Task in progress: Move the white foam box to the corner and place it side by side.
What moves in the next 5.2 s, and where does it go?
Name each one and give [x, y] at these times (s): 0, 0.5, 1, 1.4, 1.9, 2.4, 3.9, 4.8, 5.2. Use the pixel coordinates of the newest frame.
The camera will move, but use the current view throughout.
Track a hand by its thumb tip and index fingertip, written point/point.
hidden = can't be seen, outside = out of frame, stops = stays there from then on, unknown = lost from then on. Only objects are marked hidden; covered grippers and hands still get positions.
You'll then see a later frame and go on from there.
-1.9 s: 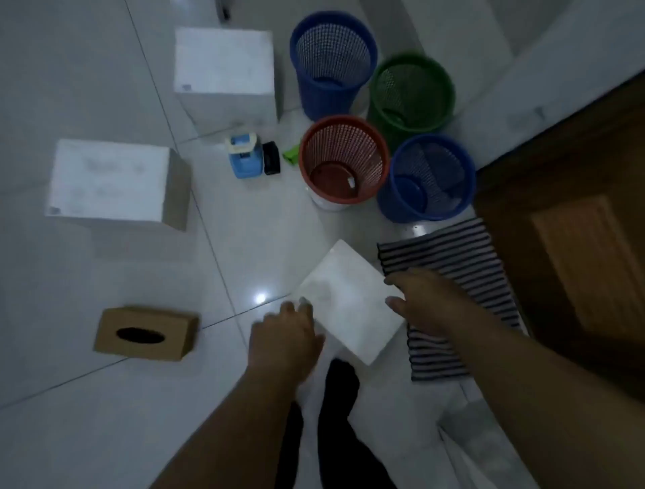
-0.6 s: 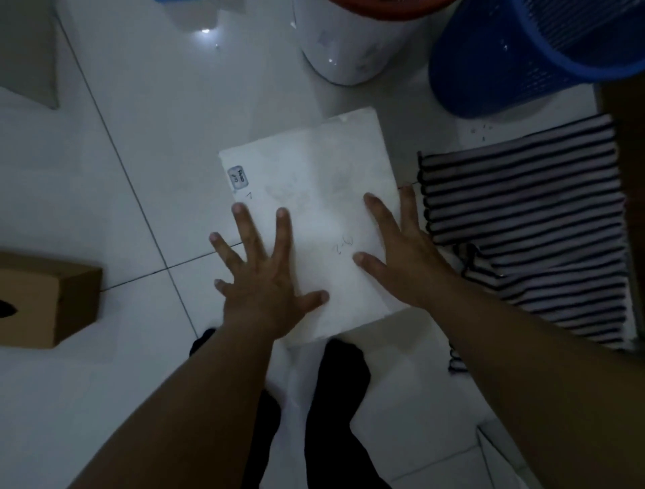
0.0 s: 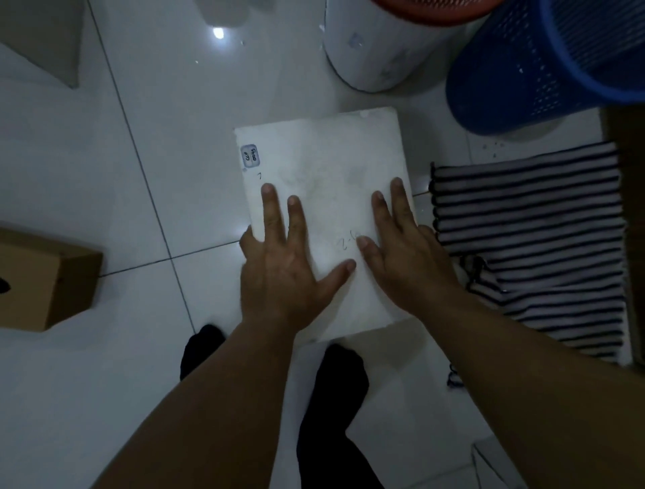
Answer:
white foam box: [328, 224] hidden hidden hidden hidden hidden hidden outside outside

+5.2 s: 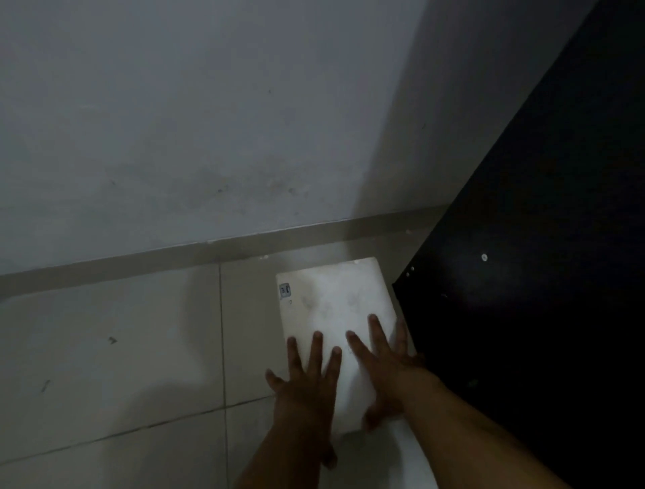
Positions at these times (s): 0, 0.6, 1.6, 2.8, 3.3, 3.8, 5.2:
white foam box: [341, 343] [345, 307] hidden hidden hidden hidden hidden
left hand: [334, 455]/[336, 347] [323, 382]/[339, 322] unknown
right hand: [367, 426]/[350, 332] [379, 383]/[356, 311] unknown

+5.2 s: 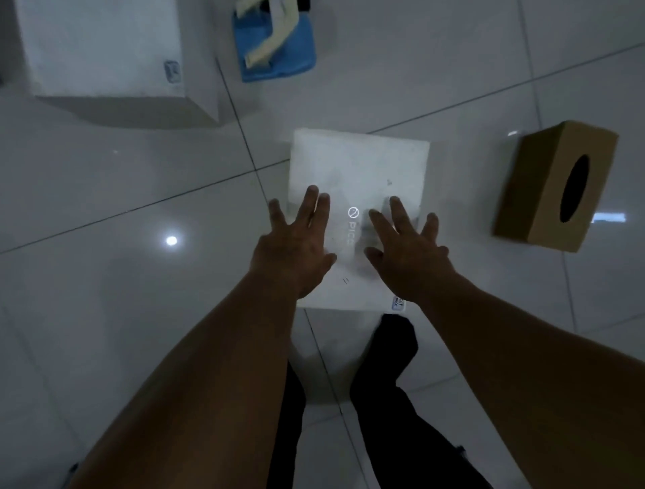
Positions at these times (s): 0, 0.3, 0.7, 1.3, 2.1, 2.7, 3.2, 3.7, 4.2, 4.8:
white foam box: [355, 220] [353, 217] [367, 196] hidden hidden hidden hidden hidden hidden hidden
left hand: [337, 251]/[323, 191] [348, 262]/[321, 194] [366, 223]/[328, 153] unknown
right hand: [365, 247]/[373, 208] [360, 255]/[376, 207] [391, 213]/[403, 171] unknown

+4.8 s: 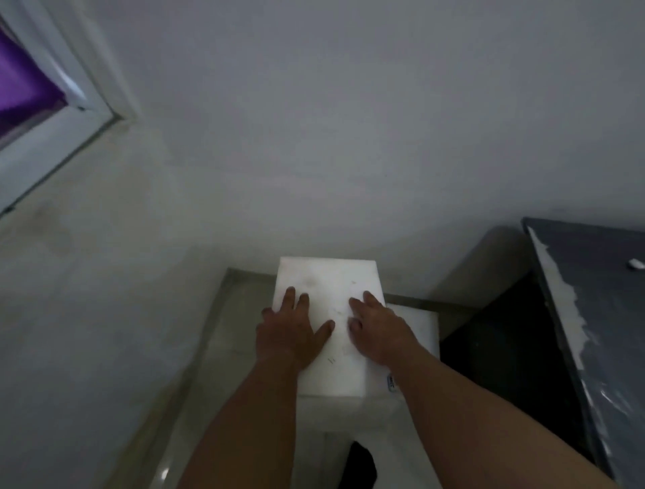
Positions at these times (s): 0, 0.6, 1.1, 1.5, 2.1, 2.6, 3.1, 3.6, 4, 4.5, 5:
white foam box: [333, 326] [359, 315] [353, 337] [351, 339] [355, 342] [355, 342] [355, 342] hidden hidden hidden hidden
left hand: [331, 320]/[304, 290] [361, 315]/[345, 295] [355, 341]/[342, 321] [348, 350]/[340, 325] [357, 346]/[354, 331] [378, 314]/[380, 294] outside unknown
right hand: [351, 316]/[351, 297] [373, 313]/[374, 301] [362, 339]/[366, 327] [358, 349]/[363, 331] [360, 341]/[363, 333] [383, 319]/[386, 316] outside unknown

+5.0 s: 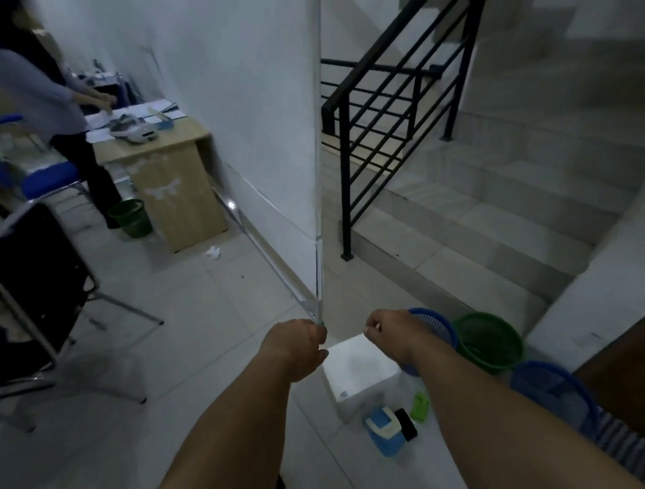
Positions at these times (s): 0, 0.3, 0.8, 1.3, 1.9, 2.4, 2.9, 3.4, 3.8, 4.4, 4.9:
white foam box: [360, 371] [360, 371] [360, 371] [360, 371] [360, 371] [363, 367] [361, 357] [371, 311] [404, 283] [398, 378] outside
left hand: [329, 346]/[322, 334] [331, 282]/[326, 280] [368, 265]/[367, 264] [369, 304]/[375, 300] [351, 358]/[368, 347] [348, 364]/[368, 348] [361, 345]/[374, 336] [374, 293]/[390, 282] [405, 261]/[430, 246] [395, 352]/[469, 352] unknown
right hand: [368, 325]/[368, 329] [357, 287]/[358, 293] [380, 272]/[381, 279] [371, 318]/[377, 322] [354, 369]/[375, 366] [351, 370]/[375, 368] [365, 355]/[379, 357] [388, 305]/[401, 308] [418, 274]/[443, 278] [403, 387]/[420, 421] unknown

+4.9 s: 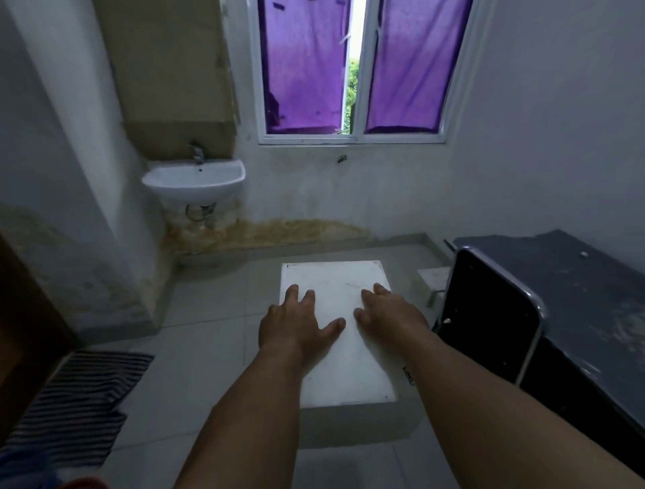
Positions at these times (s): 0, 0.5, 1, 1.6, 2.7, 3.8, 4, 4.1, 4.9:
white foam box: [341, 335] [346, 257] [381, 223] [393, 204] [407, 255] [403, 280] [406, 267] [406, 267] hidden
left hand: [345, 316]/[312, 285] [352, 253]/[333, 236] [382, 222]/[370, 212] [394, 204]/[384, 201] [408, 255]/[408, 256] [397, 280]/[405, 277] [405, 262]/[411, 262] [409, 250]/[414, 251] [422, 195]/[427, 201]
right hand: [359, 306]/[363, 291] [363, 251]/[368, 244] [391, 224]/[397, 222] [402, 207]/[406, 209] [411, 263]/[418, 268] [403, 282]/[412, 288] [408, 266]/[416, 272] [411, 254]/[418, 261] [421, 197]/[425, 204]

